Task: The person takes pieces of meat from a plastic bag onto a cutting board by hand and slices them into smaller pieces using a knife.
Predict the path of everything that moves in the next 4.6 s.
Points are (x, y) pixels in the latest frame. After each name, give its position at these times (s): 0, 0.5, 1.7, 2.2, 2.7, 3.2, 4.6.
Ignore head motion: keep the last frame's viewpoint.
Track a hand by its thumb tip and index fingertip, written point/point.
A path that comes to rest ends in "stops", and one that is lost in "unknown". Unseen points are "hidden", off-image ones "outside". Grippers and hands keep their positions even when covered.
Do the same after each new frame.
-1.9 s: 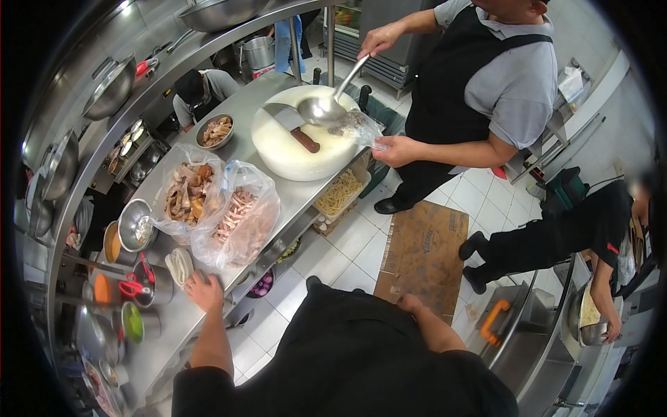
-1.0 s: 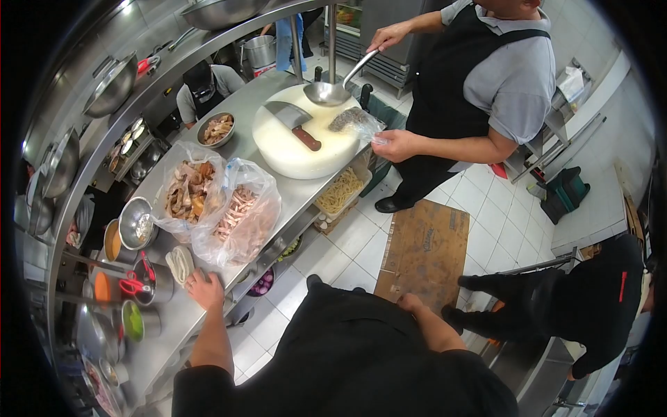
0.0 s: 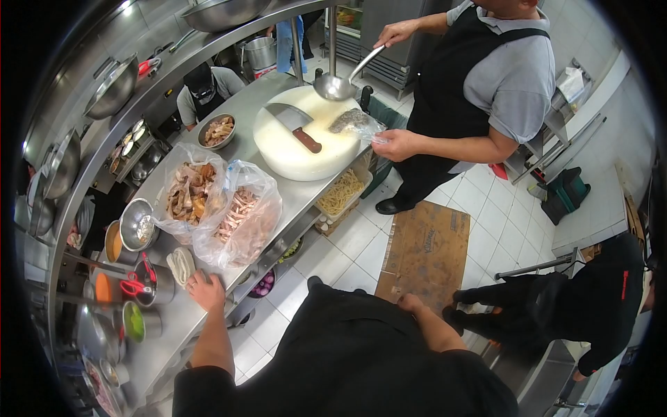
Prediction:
right hand: (397, 302)/(400, 302) (396, 303)/(399, 302) (397, 303)/(399, 302) (397, 303)/(399, 302) (398, 303)/(399, 302) (397, 302)/(400, 300) (295, 162)/(295, 144)

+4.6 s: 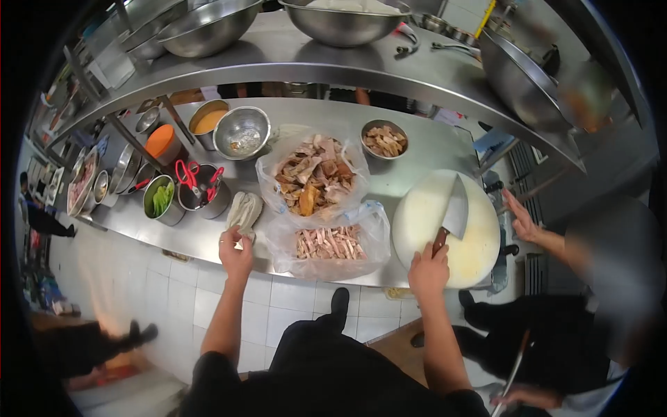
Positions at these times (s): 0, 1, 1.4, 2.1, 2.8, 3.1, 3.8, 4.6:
cleaver with brown wooden handle: (452, 217) (430, 219) (439, 217) (482, 227) (460, 237) (456, 241) (451, 232) (448, 243)
piece of cooked meat: hidden hidden hidden (306, 145) (454, 256) (448, 250) (447, 253) (444, 255)
left hand: (247, 237)/(242, 228) (331, 153)/(325, 142) (331, 143)/(323, 140) (312, 144)/(309, 139) (447, 270)/(453, 256) (446, 272)/(449, 262) (442, 272)/(444, 268) (442, 271)/(444, 267)
right hand: (418, 258)/(433, 244) (427, 265)/(441, 241) (446, 244)/(442, 241) (492, 251)/(490, 247) (482, 266)/(486, 264) (479, 269)/(483, 265) (475, 266)/(480, 264) (471, 270)/(477, 269)

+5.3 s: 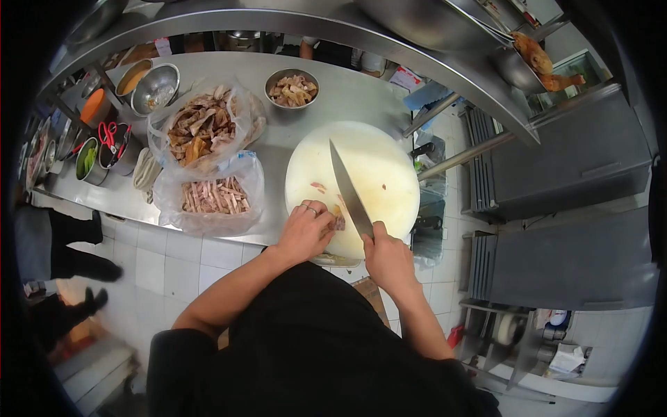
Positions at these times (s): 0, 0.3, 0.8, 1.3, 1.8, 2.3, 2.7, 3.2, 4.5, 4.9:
cleaver with brown wooden handle: (351, 196) (346, 199) (347, 197) (333, 203) (334, 198) (326, 199) (318, 204) (342, 196) (340, 178) (351, 185)
left hand: (329, 231)/(330, 224) (328, 229)/(330, 223) (327, 228)/(328, 224) (324, 229)/(326, 225) (321, 229)/(322, 226) (317, 230)/(320, 225) (315, 231)/(319, 227) (317, 234)/(317, 226) (193, 149)/(189, 141) (207, 125)/(211, 110)
right hand: (364, 237)/(374, 236) (362, 234)/(372, 234) (360, 241)/(372, 240) (352, 241)/(363, 240) (351, 237)/(362, 234) (347, 241)/(357, 237) (343, 240)/(351, 224) (359, 227)/(360, 223) (344, 212)/(344, 214) (353, 213)/(353, 216)

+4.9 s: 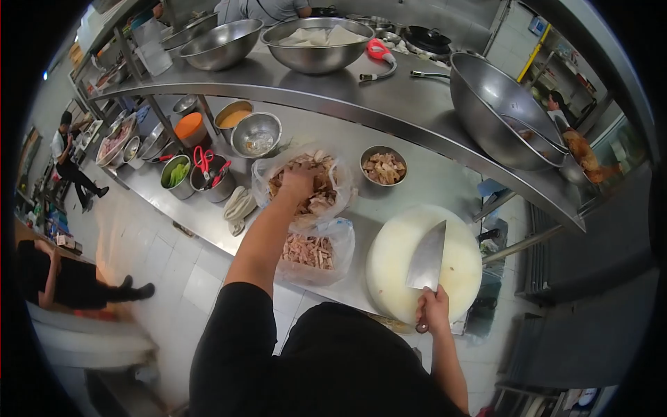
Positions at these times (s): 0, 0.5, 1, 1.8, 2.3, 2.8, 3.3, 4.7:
piece of cooked meat: hidden hidden (308, 158) (414, 285) stops
left hand: (307, 185)/(312, 172) (319, 153)/(317, 151) (311, 166)/(306, 161) (404, 291)/(409, 283) (403, 292)/(407, 284) stops
right hand: (425, 288)/(425, 290) (426, 287)/(425, 289) (427, 287)/(425, 289) (440, 307)/(447, 307) (431, 305)/(438, 306) (425, 304)/(433, 305) (430, 303)/(438, 304) (422, 305)/(430, 306)

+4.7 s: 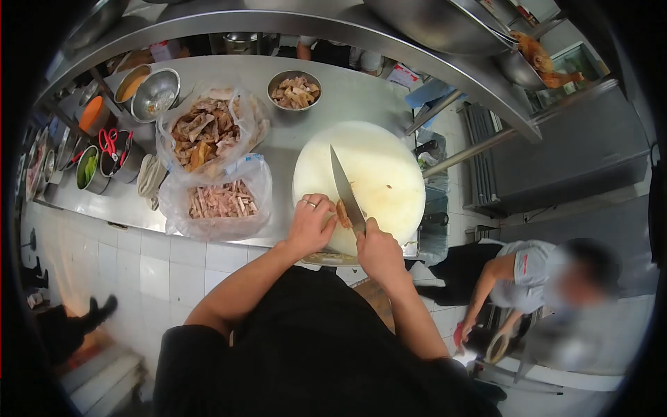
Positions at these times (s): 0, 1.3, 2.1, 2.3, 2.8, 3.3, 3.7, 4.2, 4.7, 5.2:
cleaver with brown wooden handle: (348, 197) (375, 201) (377, 202) (403, 209) (374, 206) (281, 176) (393, 198) stops
piece of cooked meat: (343, 214) (352, 213) (353, 219) (371, 210) (364, 198) (223, 200) hidden hidden hidden hidden
thin meat scrap: hidden hidden hidden (352, 189) (333, 187) (333, 187) (343, 184) hidden hidden hidden
left hand: (334, 218)/(333, 211) (351, 217)/(351, 210) (352, 220)/(351, 210) (340, 199)/(340, 187) (370, 210)/(369, 187) (226, 200)/(213, 182) (335, 198)/(340, 181) (219, 129)/(224, 119) (226, 98)/(228, 93) (213, 99)/(211, 95)
right hand: (361, 233)/(372, 233) (386, 235)/(395, 235) (385, 230)/(384, 234) (408, 237)/(406, 242) (374, 240)/(374, 242) (299, 212)/(303, 218) (387, 219)/(388, 226) (385, 219)/(385, 226) stops

